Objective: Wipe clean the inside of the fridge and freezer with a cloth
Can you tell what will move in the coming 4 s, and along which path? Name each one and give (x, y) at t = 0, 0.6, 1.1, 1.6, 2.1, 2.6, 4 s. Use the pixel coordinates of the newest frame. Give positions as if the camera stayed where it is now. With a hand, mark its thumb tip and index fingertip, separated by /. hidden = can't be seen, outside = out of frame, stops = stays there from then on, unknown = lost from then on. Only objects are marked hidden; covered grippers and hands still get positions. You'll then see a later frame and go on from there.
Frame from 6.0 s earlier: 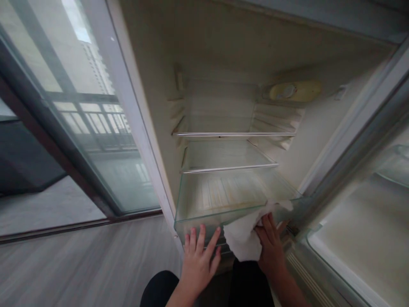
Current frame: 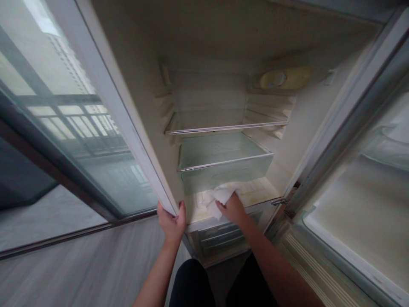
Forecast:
white cleaning cloth: (219, 199) (205, 215) (220, 208) (261, 194) (204, 218) (241, 209) (247, 196)
right hand: (218, 201)/(218, 194) (191, 220)/(193, 210) (210, 211)/(210, 198) (253, 192)/(259, 185) (189, 225)/(191, 207) (239, 196)/(243, 187) (252, 189)/(250, 185)

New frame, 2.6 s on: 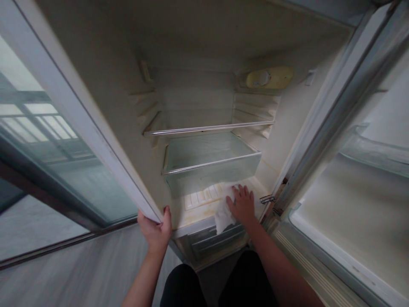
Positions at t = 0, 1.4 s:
white cleaning cloth: (231, 211) (238, 196)
right hand: (229, 197)/(233, 188) (242, 190)/(240, 186)

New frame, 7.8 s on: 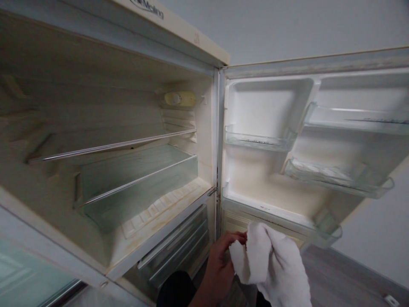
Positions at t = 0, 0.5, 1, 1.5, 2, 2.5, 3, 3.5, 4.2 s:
white cleaning cloth: (270, 260) (276, 240) (248, 150) (265, 149) (272, 158) (248, 152) (228, 130) (231, 135) (226, 131)
fridge door with clear racks: (304, 149) (304, 149) (305, 146) (304, 147) (311, 145) (308, 147) (306, 145) (304, 144) (302, 143)
left hand: (242, 252)/(245, 244) (244, 257)/(244, 232) (240, 215)/(240, 201) (237, 213)/(238, 201) (243, 218)/(243, 203) (255, 220)/(253, 210) (251, 219)/(249, 208) (248, 214)/(246, 207) (247, 213)/(246, 207)

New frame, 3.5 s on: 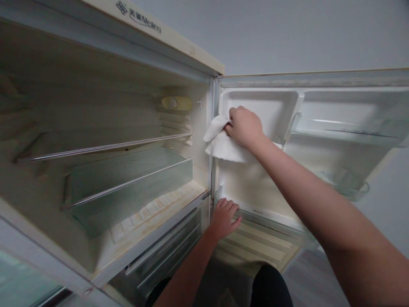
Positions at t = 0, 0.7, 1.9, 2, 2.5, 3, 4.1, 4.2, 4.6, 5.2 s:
white cleaning cloth: (225, 141) (220, 136) (235, 146) (238, 147) (229, 140) (224, 131) (257, 115) (256, 115) (232, 125) (249, 111)
right hand: (229, 124)/(231, 119) (224, 134)/(228, 133) (230, 145)/(241, 146) (234, 147)/(245, 147) (230, 145)/(237, 144) (216, 121)/(223, 113) (254, 115)/(251, 121) (253, 115)/(252, 124) (231, 125)/(234, 129) (248, 110)/(247, 108)

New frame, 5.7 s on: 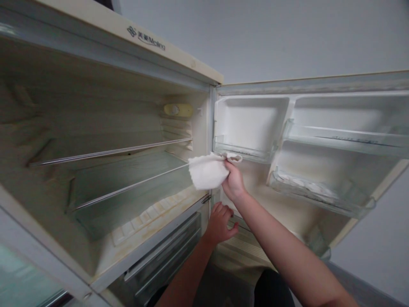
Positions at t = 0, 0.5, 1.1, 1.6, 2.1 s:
white cleaning cloth: (210, 170) (222, 162) (244, 177) (203, 163) (246, 209)
right hand: (224, 161)/(220, 159) (241, 149)/(233, 143) (263, 174)/(261, 161) (218, 153)/(219, 150) (256, 194)/(249, 190)

